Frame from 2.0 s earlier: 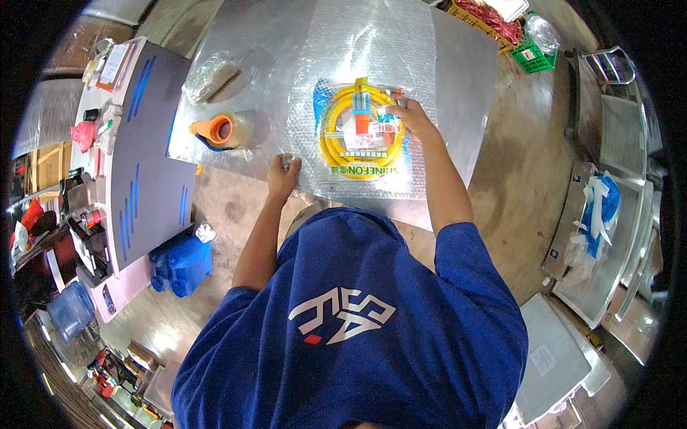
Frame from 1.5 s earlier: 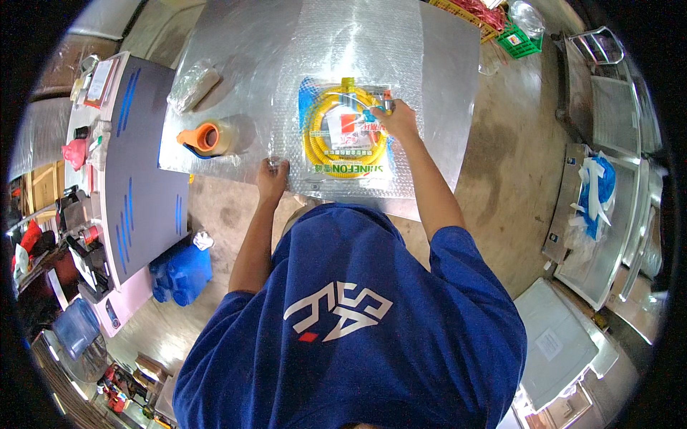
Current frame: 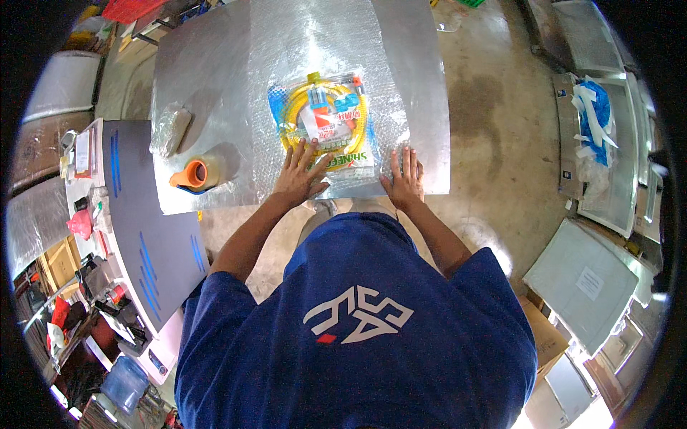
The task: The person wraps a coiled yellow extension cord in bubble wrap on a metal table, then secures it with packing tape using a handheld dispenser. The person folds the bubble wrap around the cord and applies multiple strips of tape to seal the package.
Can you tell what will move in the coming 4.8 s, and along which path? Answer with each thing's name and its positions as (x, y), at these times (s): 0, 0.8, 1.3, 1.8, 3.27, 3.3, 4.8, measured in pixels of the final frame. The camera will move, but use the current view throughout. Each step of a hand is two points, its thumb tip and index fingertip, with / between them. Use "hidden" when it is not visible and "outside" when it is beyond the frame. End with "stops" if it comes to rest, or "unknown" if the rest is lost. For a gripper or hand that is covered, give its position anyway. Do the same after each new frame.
coiled yellow cord in printed plastic bag: (322, 123) (327, 129) (327, 141) (330, 163) (315, 117) stops
clear bubble wrap sheet: (324, 86) (323, 93) (322, 99) (315, 101) (304, 73) (304, 74) (308, 69)
left hand: (325, 184)/(330, 156) (308, 201)/(321, 182) (309, 204)/(312, 197) (313, 218)/(313, 209) (337, 179)/(328, 133) (338, 178)/(328, 131) (313, 163)/(309, 138)
right hand: (381, 177)/(393, 151) (356, 199)/(346, 164) (364, 197)/(353, 168) (377, 195)/(361, 181) (334, 91)/(345, 77) (334, 90)/(346, 77) (297, 99)/(304, 83)

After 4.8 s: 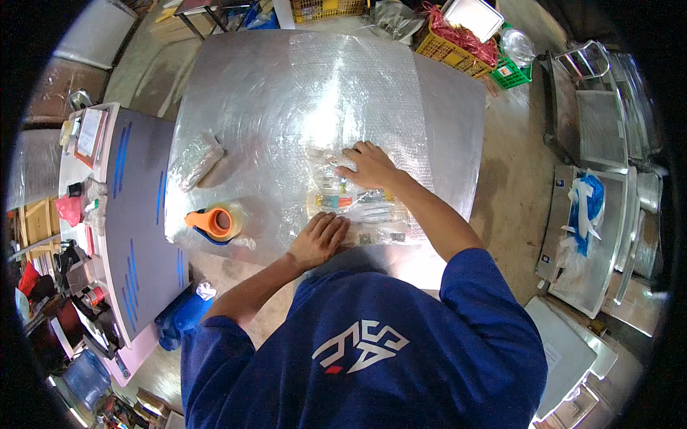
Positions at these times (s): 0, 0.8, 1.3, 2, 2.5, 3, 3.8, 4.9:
coiled yellow cord in printed plastic bag: (354, 201) (358, 234) (346, 185) (339, 170) (339, 171) (338, 174) (346, 232) (363, 226)
clear bubble wrap sheet: (360, 145) (349, 179) (358, 170) (350, 157) (354, 159) (344, 169) (351, 228) (371, 222)
orange and blue tape dispenser: (217, 222) (217, 222) (217, 222) (217, 222) (217, 222) (217, 222) (217, 222) (221, 208)
left hand: (342, 244)/(346, 221) (350, 261)/(345, 238) (334, 153)/(324, 159) (329, 120)/(317, 97) (335, 106)/(334, 101) (330, 171)/(338, 150) (303, 250)/(310, 236) (362, 248)/(359, 223)
right hand: (339, 171)/(347, 151) (341, 205)/(349, 206) (423, 101)/(393, 108) (331, 188)/(339, 157) (327, 225)/(325, 184) (367, 158)/(362, 127) (386, 219)/(374, 202) (223, 233)/(230, 215)

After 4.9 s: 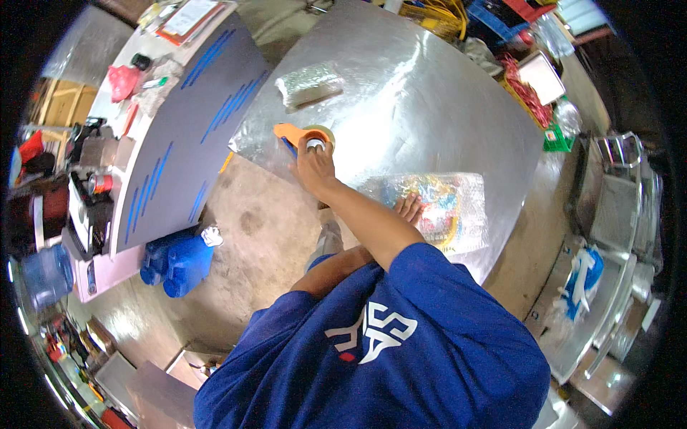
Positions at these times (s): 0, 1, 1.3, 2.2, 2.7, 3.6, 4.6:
coiled yellow cord in printed plastic bag: (424, 210) (412, 218) (414, 215) (419, 220) (422, 217) (404, 211) (404, 214)
clear bubble wrap sheet: (432, 209) (422, 217) (424, 213) (423, 221) (426, 218) (413, 212) (414, 215)
orange and blue tape dispenser: (305, 139) (436, 209) (436, 247) (425, 301) (415, 320) (478, 270) (483, 263)
left hand: (415, 230)/(421, 206) (405, 257)/(415, 207) (404, 257)/(415, 208) (404, 260)/(433, 221) (412, 258)/(436, 216) (416, 259)/(439, 243) (373, 180)/(364, 174)
right hand: (292, 166)/(306, 152) (440, 199)/(434, 212) (434, 232)/(429, 242) (418, 287)/(420, 299) (407, 314)/(412, 319) (476, 268)/(476, 277) (401, 217)/(420, 199)

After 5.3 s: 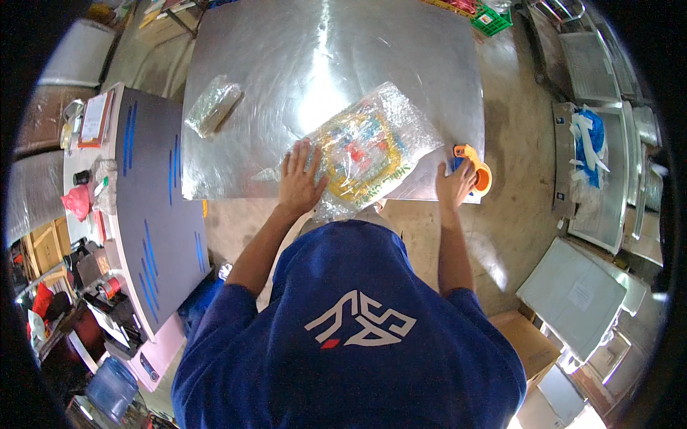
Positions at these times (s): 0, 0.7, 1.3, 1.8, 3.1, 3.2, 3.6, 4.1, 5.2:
coiled yellow cord in printed plastic bag: (357, 157) (357, 159) (363, 155) (361, 154) (365, 165) (363, 161) (365, 157) (358, 165) (365, 174)
clear bubble wrap sheet: (364, 151) (365, 153) (371, 149) (371, 149) (372, 158) (371, 157) (371, 153) (368, 156) (369, 164)
orange and blue tape dispenser: (471, 172) (462, 159) (335, 162) (373, 191) (453, 228) (447, 228) (431, 216) (431, 172) (441, 172)
left hand: (324, 177)/(314, 147) (309, 151)/(300, 144) (316, 158)/(311, 145) (318, 155)/(314, 138) (355, 210)/(363, 181) (356, 209)/(360, 177) (385, 197)/(382, 178) (399, 146)/(406, 150) (372, 112)/(361, 91)
right hand: (442, 164)/(471, 157) (459, 167)/(461, 166) (338, 157)/(350, 170) (366, 179)/(373, 191) (438, 226)/(461, 233) (438, 221)/(455, 237) (432, 225)/(435, 224) (429, 186)/(427, 179) (434, 172)/(447, 187)

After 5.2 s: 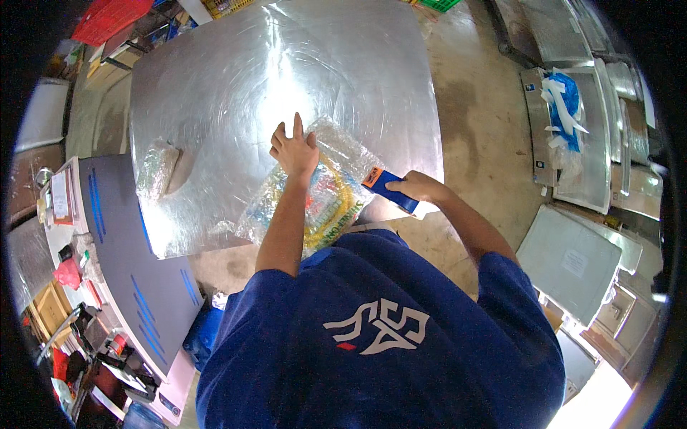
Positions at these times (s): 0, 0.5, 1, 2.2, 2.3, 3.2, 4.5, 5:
coiled yellow cord in printed plastic bag: (317, 202) (319, 195) (320, 192) (314, 153) (313, 163) (307, 169) (305, 188) (307, 188)
clear bubble wrap sheet: (319, 191) (323, 184) (324, 181) (315, 144) (313, 158) (307, 176) (304, 181) (307, 188)
orange and blue tape dispenser: (392, 190) (412, 189) (438, 199) (429, 168) stops
left hand: (312, 135)/(296, 116) (318, 132)/(305, 113) (323, 128)/(303, 116) (264, 146)/(262, 125) (265, 170)/(263, 140) (277, 218)/(272, 206) (286, 133)/(274, 113) (278, 148)/(276, 141)
right hand: (386, 187)/(404, 197) (400, 181)/(415, 190) (427, 194)/(445, 191) (358, 145)/(367, 123) (360, 158)/(371, 137) (361, 198)/(367, 190) (318, 112)/(322, 94) (320, 147)/(317, 139)

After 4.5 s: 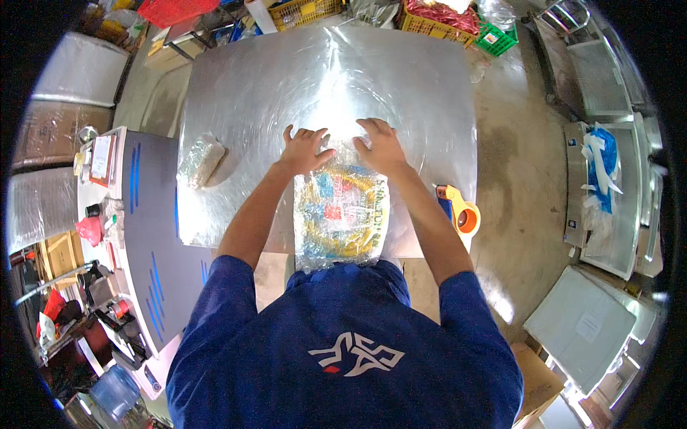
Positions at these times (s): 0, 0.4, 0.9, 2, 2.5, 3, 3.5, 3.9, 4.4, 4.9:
coiled yellow cord in printed plastic bag: (339, 207) (340, 207) (338, 206) (340, 203) (341, 203) (340, 201) (341, 201) (344, 201) (340, 199) (333, 186)
clear bubble wrap sheet: (339, 201) (340, 207) (338, 204) (340, 194) (341, 195) (341, 193) (341, 196) (344, 196) (343, 189) (331, 180)
left hand: (330, 152)/(322, 130) (319, 164)/(319, 157) (324, 163)/(323, 157) (325, 136)/(324, 138) (332, 168)/(332, 143) (331, 164)/(329, 156) (322, 157)/(321, 148) (323, 160)/(321, 157) (327, 171)/(328, 163) (284, 139)/(310, 127)
right hand: (363, 137)/(369, 120) (359, 170)/(358, 163) (357, 173)/(357, 162) (344, 127)/(341, 124) (352, 143)/(351, 148) (348, 149)/(349, 135) (347, 168)/(350, 163) (352, 162)/(358, 162) (330, 176)/(339, 171) (329, 171)/(338, 173)

